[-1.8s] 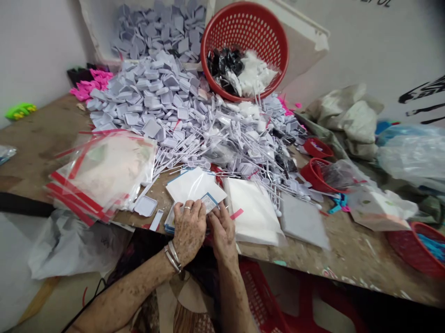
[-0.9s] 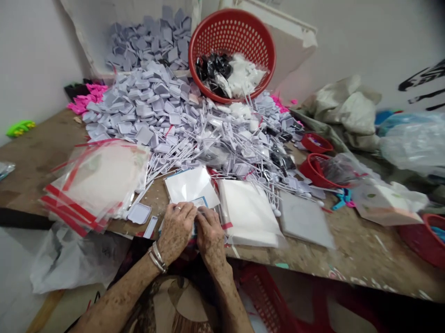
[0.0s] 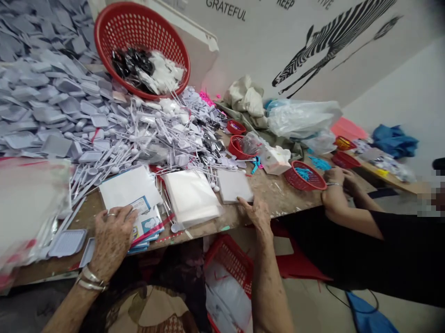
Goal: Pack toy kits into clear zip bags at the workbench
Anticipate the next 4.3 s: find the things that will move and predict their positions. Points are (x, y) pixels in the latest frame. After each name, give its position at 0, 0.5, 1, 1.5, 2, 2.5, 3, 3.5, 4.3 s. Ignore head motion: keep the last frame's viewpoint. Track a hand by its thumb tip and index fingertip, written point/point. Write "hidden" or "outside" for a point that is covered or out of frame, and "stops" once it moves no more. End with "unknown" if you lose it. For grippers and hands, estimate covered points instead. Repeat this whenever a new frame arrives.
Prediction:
clear zip bag with printed card: (132, 205) (134, 203) (134, 203) (132, 202) (134, 202) (134, 205) (141, 206) (140, 212) (141, 210)
translucent mesh sheet: (234, 186) (234, 186) (234, 185) (235, 187) (245, 199) (174, 288) (161, 258) (162, 268) (161, 258)
left hand: (129, 221)/(138, 211) (129, 222)/(137, 210) (129, 223)/(137, 210) (128, 223)/(137, 210) (129, 222)/(138, 210) (128, 223)/(136, 211) (125, 227)/(132, 208) (120, 240)/(123, 217) (112, 241)/(115, 216)
right hand: (241, 194)/(249, 197) (246, 197)/(252, 198) (234, 198)/(239, 192) (236, 199)/(232, 191) (256, 216)/(259, 217) (201, 258)/(194, 247) (181, 239)/(176, 230) (181, 246)/(177, 236) (180, 245)/(179, 237)

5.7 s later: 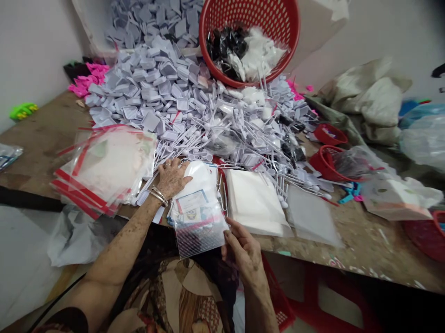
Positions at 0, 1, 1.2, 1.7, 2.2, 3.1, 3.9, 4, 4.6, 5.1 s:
clear zip bag with printed card: (195, 196) (195, 187) (196, 185) (197, 183) (202, 182) (194, 197) (197, 198) (197, 192) (199, 187) (201, 189)
translucent mesh sheet: (200, 228) (203, 217) (203, 217) (208, 218) (212, 223) (201, 227) (201, 225) (202, 225) (206, 229) (207, 225)
left hand: (190, 177)/(188, 163) (209, 210)/(207, 192) (208, 205)/(210, 196) (219, 198)/(220, 198) (225, 194)/(225, 197) (207, 176)/(211, 170) (213, 184)/(216, 174) (221, 204)/(220, 190) (224, 205)/(224, 203) (216, 204)/(215, 201)
right hand: (227, 231)/(225, 218) (224, 220)/(223, 211) (222, 221)/(221, 212) (225, 222)/(223, 209) (229, 221)/(226, 208) (233, 225)/(224, 212) (229, 224)/(223, 212) stops

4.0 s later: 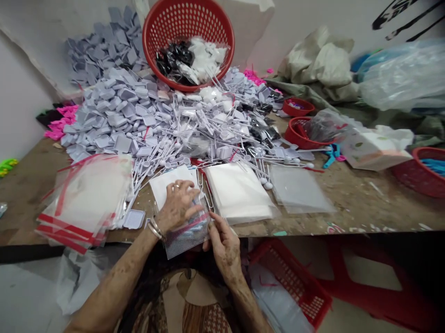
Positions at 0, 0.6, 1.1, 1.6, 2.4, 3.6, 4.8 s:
clear zip bag with printed card: (178, 199) (178, 195) (181, 195) (179, 195) (189, 198) (182, 202) (181, 203)
translucent mesh sheet: (188, 230) (193, 234) (193, 229) (195, 234) (195, 224) (196, 221) (192, 230)
left hand: (202, 205)/(200, 191) (206, 205)/(206, 203) (198, 206)/(198, 203) (204, 203)/(206, 205) (182, 210)/(184, 201) (169, 223)/(170, 219) (163, 201)/(158, 188)
right hand: (212, 223)/(207, 213) (213, 225)/(208, 213) (213, 223)/(208, 213) (212, 223)/(207, 211) (217, 223)/(217, 212) (212, 225)/(220, 213) (212, 224)/(216, 213)

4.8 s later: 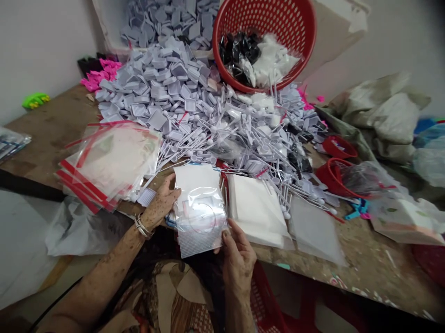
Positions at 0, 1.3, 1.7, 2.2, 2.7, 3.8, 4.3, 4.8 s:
translucent mesh sheet: (201, 228) (198, 219) (198, 216) (199, 215) (197, 212) (203, 201) (205, 205) hidden
right hand: (226, 231)/(228, 220) (218, 229)/(220, 220) (221, 231)/(218, 218) (220, 211)/(217, 206) (220, 216)/(214, 216) (221, 225)/(224, 220) (223, 222)/(226, 219) (224, 217)/(223, 209)

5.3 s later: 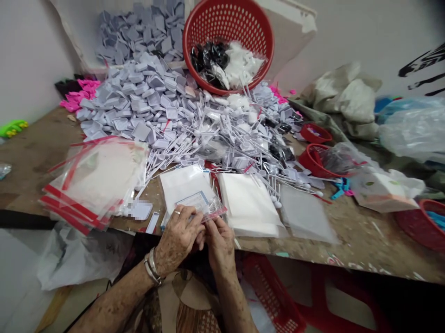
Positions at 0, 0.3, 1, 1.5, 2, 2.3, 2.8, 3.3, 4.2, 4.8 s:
left hand: (201, 225)/(204, 214) (197, 224)/(203, 219) (194, 229)/(199, 229) (186, 226)/(190, 227) (180, 216)/(175, 202) (167, 216)/(171, 205) (178, 226)/(186, 216) (181, 232)/(190, 227) (186, 188)/(184, 176) (223, 211)/(225, 191)
right hand: (206, 218)/(203, 223) (207, 224)/(203, 235) (217, 211)/(213, 207) (213, 215)/(209, 214) (206, 225)/(204, 215) (192, 218)/(188, 216) (194, 214)/(188, 217) (207, 213)/(202, 202) (228, 179)/(222, 177) (246, 171)/(242, 171)

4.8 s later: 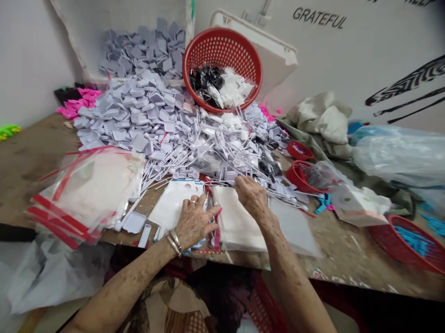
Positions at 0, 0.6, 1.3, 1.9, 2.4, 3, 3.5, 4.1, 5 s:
clear zip bag with printed card: (179, 209) (183, 211) (183, 212) (183, 213) (182, 215) (186, 214) (185, 218) (181, 211) (181, 211)
small grey plastic tray: hidden (242, 212) (200, 211) (191, 199) (182, 193) hidden hidden hidden (181, 195)
grey square plastic piece: hidden hidden hidden hidden hidden hidden hidden (195, 204) (202, 221)
left hand: (216, 225)/(218, 205) (205, 211)/(205, 209) (186, 199)/(188, 189) (183, 201)/(184, 188) (173, 201)/(179, 185) (182, 201)/(187, 190) (181, 205)/(187, 192) (181, 188)/(194, 186) (128, 145)/(135, 147)
right hand: (239, 185)/(235, 185) (241, 219)/(242, 208) (201, 218)/(204, 217) (196, 208)/(194, 209) (195, 219)/(189, 205) (188, 181)/(177, 180) (135, 149)/(127, 147) (199, 202)/(199, 199) unknown

